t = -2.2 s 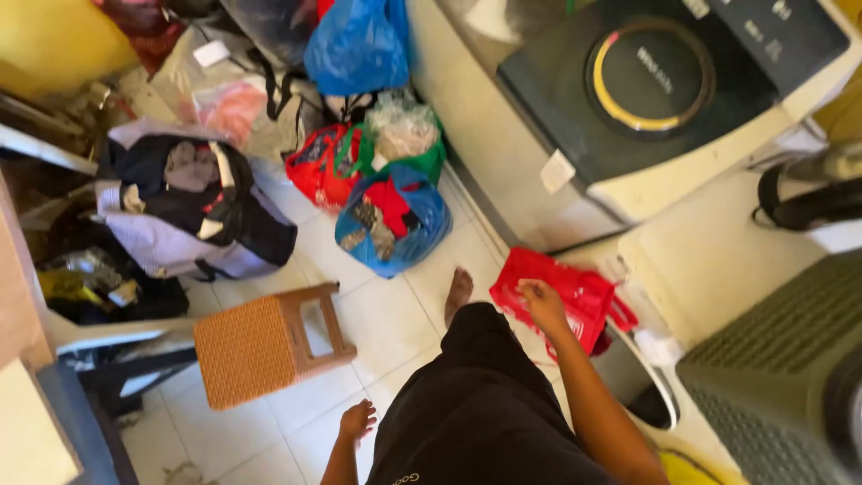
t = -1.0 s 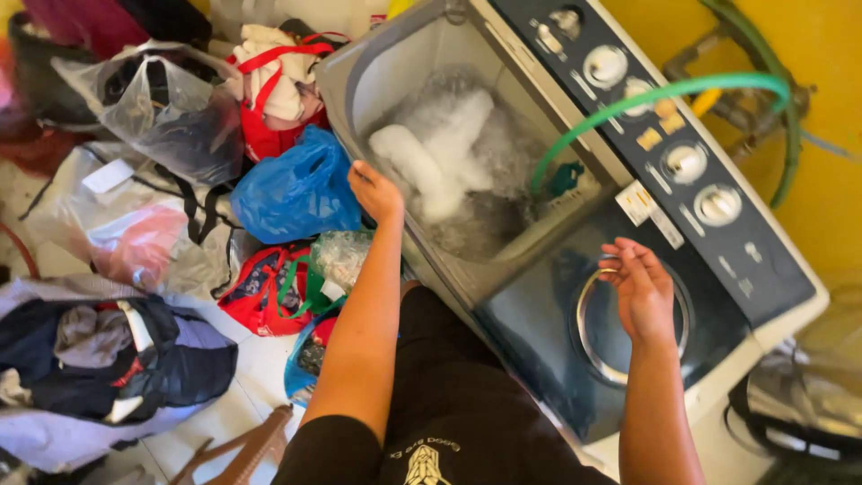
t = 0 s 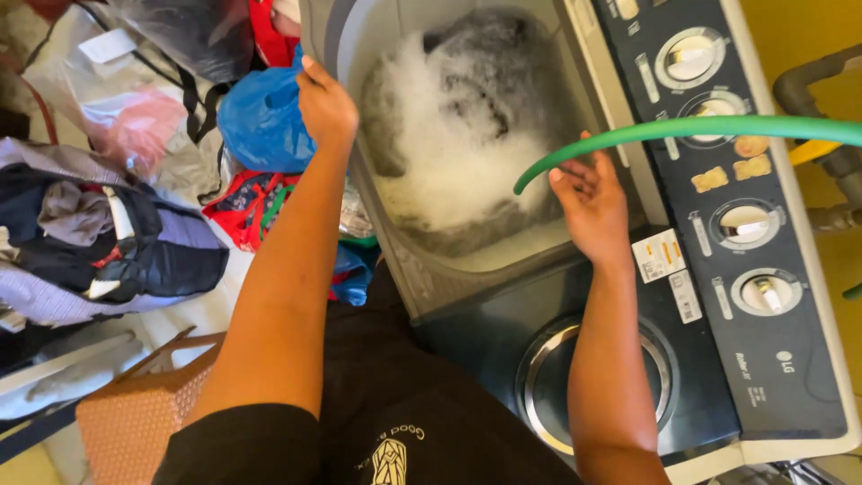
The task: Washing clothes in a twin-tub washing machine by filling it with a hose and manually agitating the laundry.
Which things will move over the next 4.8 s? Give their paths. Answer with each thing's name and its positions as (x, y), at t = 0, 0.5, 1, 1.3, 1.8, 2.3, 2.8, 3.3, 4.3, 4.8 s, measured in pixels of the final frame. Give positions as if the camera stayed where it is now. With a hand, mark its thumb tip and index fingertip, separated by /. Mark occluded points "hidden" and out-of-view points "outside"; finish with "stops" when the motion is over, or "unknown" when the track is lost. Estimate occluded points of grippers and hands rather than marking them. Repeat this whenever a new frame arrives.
green water hose: (687, 127) (659, 128) (671, 130) (671, 131) (674, 130) (687, 126) (697, 127) (708, 125) (712, 127) (714, 127)
right hand: (554, 174)/(585, 135) (543, 181)/(562, 153) (544, 184)/(569, 152) stops

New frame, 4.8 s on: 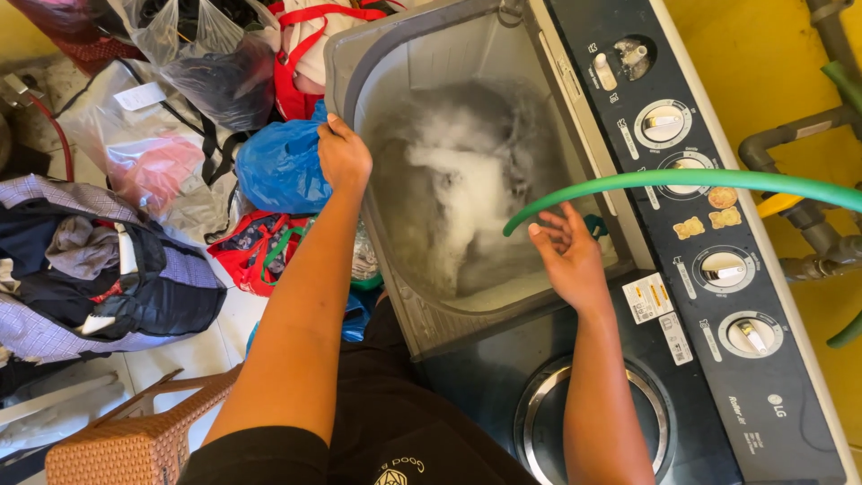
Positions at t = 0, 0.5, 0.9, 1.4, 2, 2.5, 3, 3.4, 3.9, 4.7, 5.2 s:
green water hose: (681, 178) (680, 177) (680, 176) (678, 177) (675, 178) (672, 178) (672, 179) (673, 180) (667, 178) (658, 178) (655, 178)

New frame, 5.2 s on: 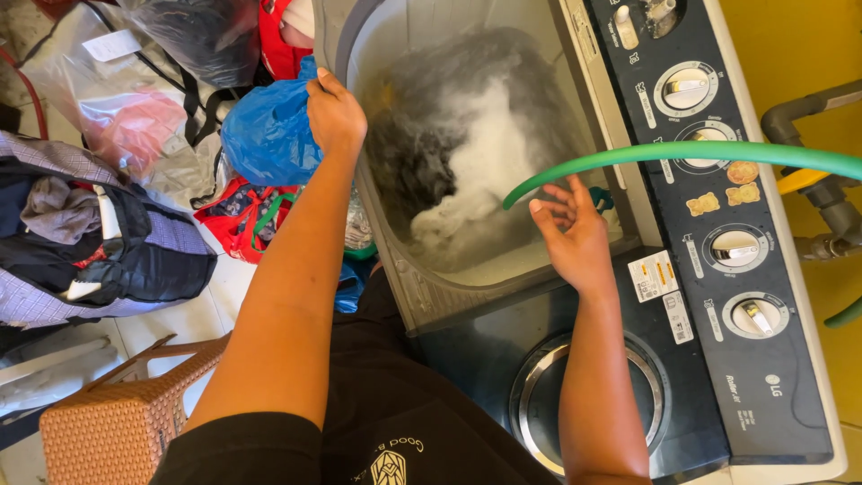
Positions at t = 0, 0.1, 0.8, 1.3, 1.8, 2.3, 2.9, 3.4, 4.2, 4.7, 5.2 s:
green water hose: (680, 150) (678, 151) (683, 149) (699, 143) (696, 149) (686, 186) (734, 167) (750, 164) (754, 158) (746, 155) (738, 143)
right hand: (535, 205)/(568, 170) (536, 206)/(571, 171) (540, 204)/(570, 172) (558, 206)/(565, 163) (578, 191)/(612, 157) (563, 192)/(572, 221) (561, 198)/(571, 179) (565, 197)/(581, 175) (573, 194)/(604, 172) (572, 191)/(600, 166) (593, 201)/(596, 162)

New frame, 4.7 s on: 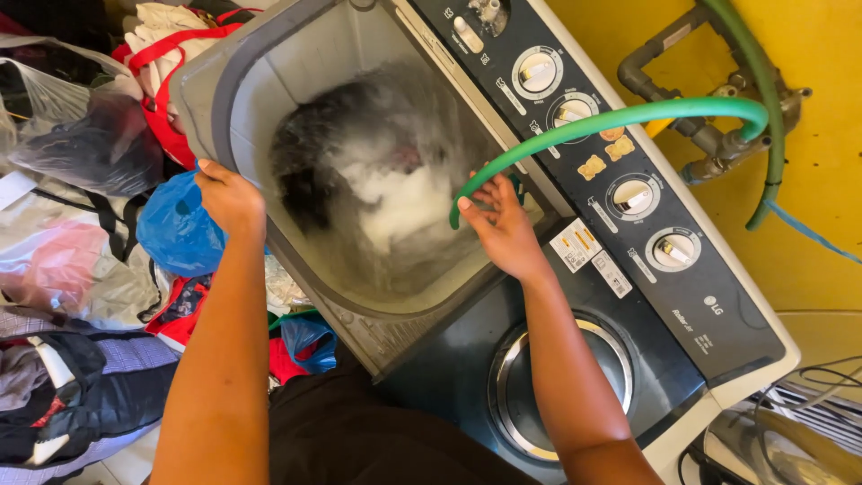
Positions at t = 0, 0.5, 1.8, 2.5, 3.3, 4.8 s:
green water hose: (595, 123) (582, 116) (590, 119) (597, 139) (582, 160) (590, 155)
right hand: (461, 203)/(484, 169) (481, 208)/(474, 169) (504, 188)/(524, 154) (493, 177)/(484, 160) (480, 175)/(472, 169) (485, 180)/(476, 172)

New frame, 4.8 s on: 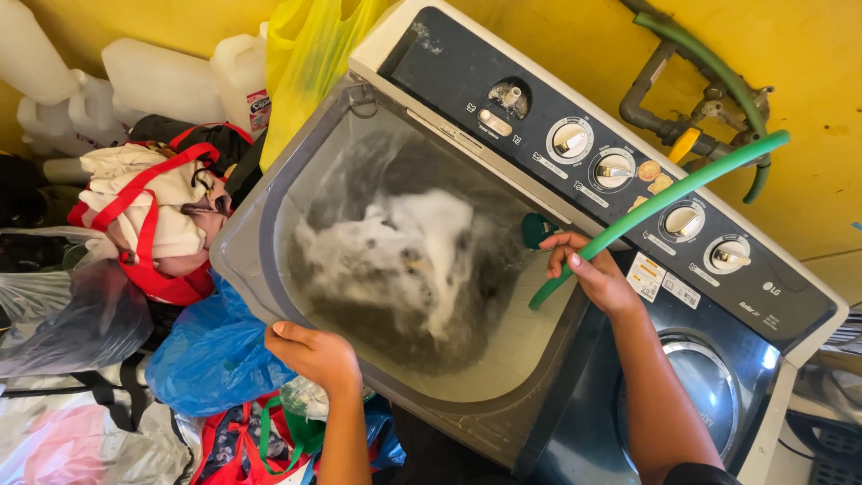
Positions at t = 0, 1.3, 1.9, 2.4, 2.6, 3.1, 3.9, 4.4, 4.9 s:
green water hose: (652, 205) (662, 185) (675, 172) (675, 170) (656, 176) (656, 176) (634, 193) (601, 197) (611, 193)
left hand: (282, 328)/(280, 324) (279, 327)/(270, 327) (263, 327)/(258, 327) (265, 330)/(263, 326) (262, 329)/(260, 328) (269, 325)/(273, 328) (273, 327)/(271, 325) stops
right hand: (574, 257)/(544, 244) (565, 258)/(548, 237) (597, 272)/(579, 248) (596, 269)/(582, 252) (603, 259)/(593, 238) (685, 249)/(701, 215) (518, 268)/(533, 230) (500, 251)/(503, 242) (508, 244)/(508, 233)

